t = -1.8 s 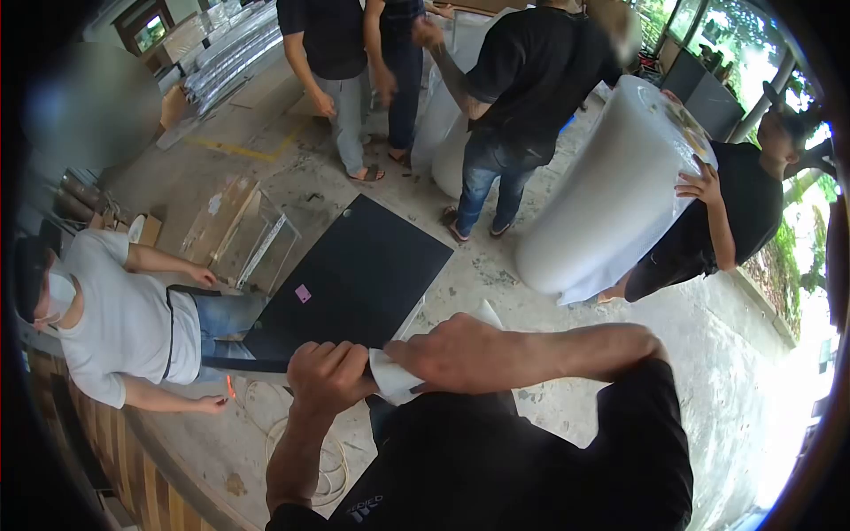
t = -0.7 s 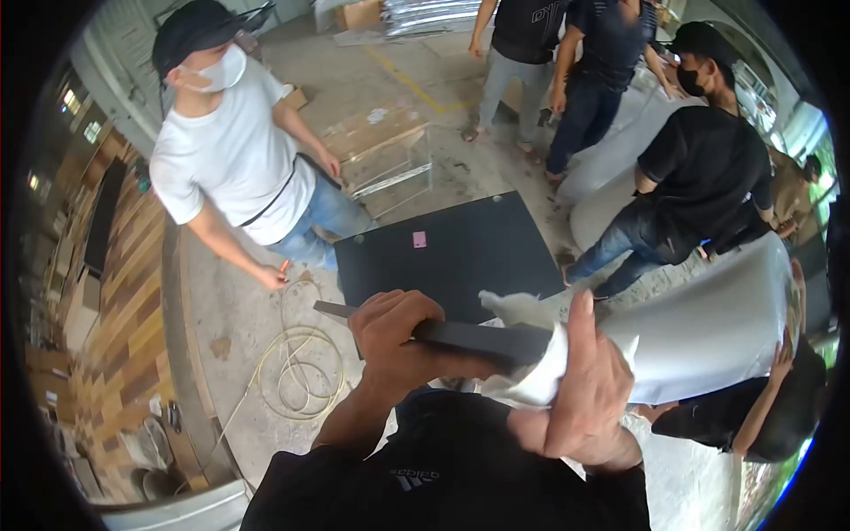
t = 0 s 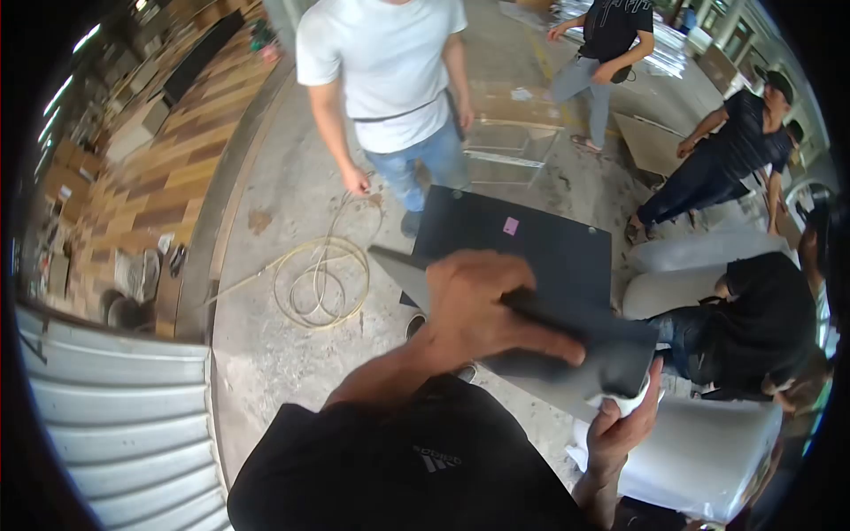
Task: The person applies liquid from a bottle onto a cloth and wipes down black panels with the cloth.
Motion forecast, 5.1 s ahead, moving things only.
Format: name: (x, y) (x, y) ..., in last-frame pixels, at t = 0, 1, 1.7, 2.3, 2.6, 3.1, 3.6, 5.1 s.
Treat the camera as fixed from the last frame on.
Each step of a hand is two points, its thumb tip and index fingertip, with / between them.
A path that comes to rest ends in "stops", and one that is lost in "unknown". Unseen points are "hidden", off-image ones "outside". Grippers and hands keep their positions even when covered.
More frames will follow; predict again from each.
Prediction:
plain black panel: (538, 339) (577, 268) (542, 265) (523, 263) (512, 262) (523, 202) (532, 184) hidden
white cloth: (627, 398) hidden hidden hidden hidden (510, 276) (524, 246) (476, 246)
left hand: (563, 352)/(515, 298) (552, 119)/(534, 141) (389, 230)/(403, 251) (387, 277)/(381, 287) (418, 240)/(425, 260) (419, 250)/(425, 262) (403, 274)/(399, 288) (413, 295)/(405, 276)
right hand: (609, 403)/(651, 364) (618, 377)/(623, 356) (614, 336)/(598, 319) (559, 319)/(548, 310) (548, 315)/(535, 306) (557, 244)/(546, 240) (564, 212)/(552, 211) (467, 260)/(481, 246)

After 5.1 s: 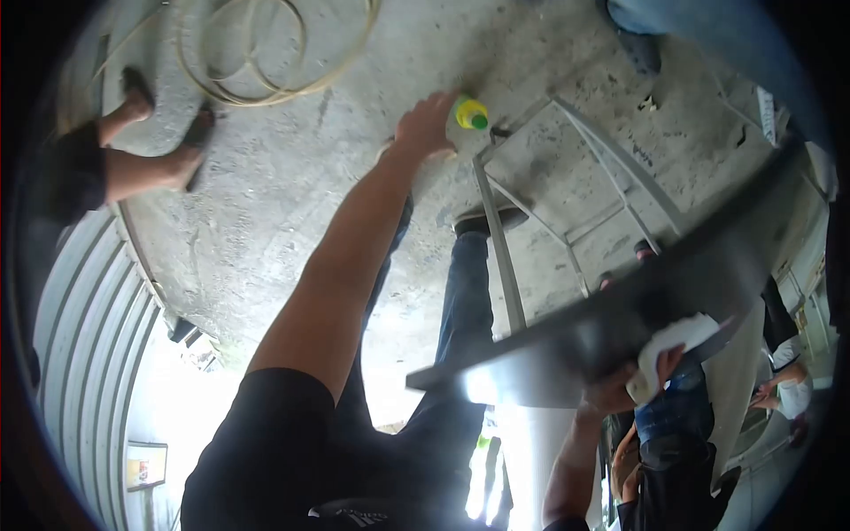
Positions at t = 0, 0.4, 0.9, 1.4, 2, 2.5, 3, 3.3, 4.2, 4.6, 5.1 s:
white cloth: (668, 348) (666, 361) (563, 414) (612, 446) (589, 432) (589, 432) (573, 446) (577, 440) (581, 451) (559, 428) (428, 423)
green and yellow plastic bottle: (469, 114) (459, 108) (465, 504) (553, 487) (533, 488) (528, 495) (530, 507) (532, 500) (517, 493) (395, 469) (376, 173)
left hand: (452, 149)/(458, 91) (477, 125)/(465, 89) outside/(478, 475) (554, 500)/(561, 462) (543, 498)/(528, 477) (538, 505)/(523, 484) (544, 516)/(523, 494) (545, 509)/(525, 488) (523, 508)/(510, 484) (417, 461)/(391, 469) (382, 179)/(375, 154)
right hand: (630, 363)/(670, 350) (625, 349)/(635, 351) (584, 437)/(574, 395) (621, 463)/(622, 429) (606, 434)/(606, 413) (605, 438)/(601, 412) (592, 446)/(586, 426) (595, 439)/(590, 421) (598, 450)/(599, 433) (580, 443)/(581, 418) (482, 412)/(468, 383)

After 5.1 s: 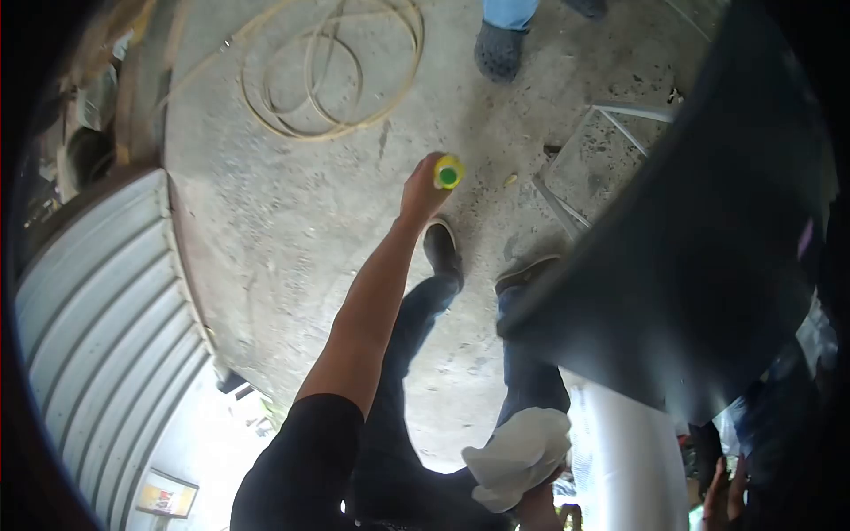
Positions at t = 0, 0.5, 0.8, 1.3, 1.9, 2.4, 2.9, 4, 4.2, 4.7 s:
white cloth: (518, 455) (479, 453) (596, 465) (674, 335) (722, 352) (749, 397) (811, 327) (745, 355) (796, 346) (741, 355)
green and yellow plastic bottle: (446, 173) (465, 169) hidden hidden hidden hidden hidden hidden hidden hidden
left hand: (452, 180)/(443, 155) (473, 176)/(461, 149) (400, 189)/(377, 165) (585, 106)/(553, 87) (680, 181)/(606, 129) (656, 163)/(564, 109) (632, 148)/(522, 132) (643, 143)/(599, 114) (587, 123)/(521, 102) (557, 148)/(508, 146)
right hand: (588, 430)/(567, 399) (564, 432)/(541, 407) (633, 479)/(621, 445) (621, 370)/(695, 347) (695, 366)/(733, 354) (734, 401)/(749, 404) (812, 317)/(820, 322) (725, 386)/(755, 354) (789, 332)/(793, 331) (708, 332)/(719, 337)

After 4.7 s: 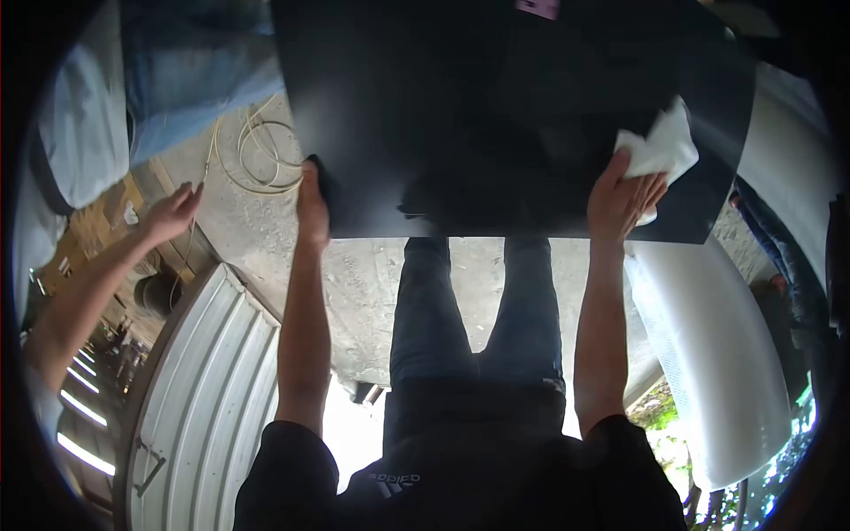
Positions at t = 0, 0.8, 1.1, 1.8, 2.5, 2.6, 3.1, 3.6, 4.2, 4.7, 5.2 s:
white cloth: (659, 154) (295, 141) (330, 89) (361, 133) (618, 210) (545, 203) (564, 157) (570, 91) outside outside outside
left hand: (300, 168)/(314, 163) (267, 192)/(324, 156) (262, 208)/(333, 159) (271, 189)/(329, 151) (276, 184)/(333, 147) (276, 184)/(333, 147) (285, 190)/(341, 153) (303, 214)/(342, 184) (294, 198)/(330, 169) (299, 175)/(335, 146) (291, 156)/(324, 132)
right hand: (579, 154)/(614, 150) (299, 163)/(284, 121) (315, 113)/(316, 62) (344, 184)/(340, 119) (535, 206)/(589, 194) (505, 218)/(561, 201) (525, 170)/(580, 145) (552, 82)/(596, 55) outside outside outside

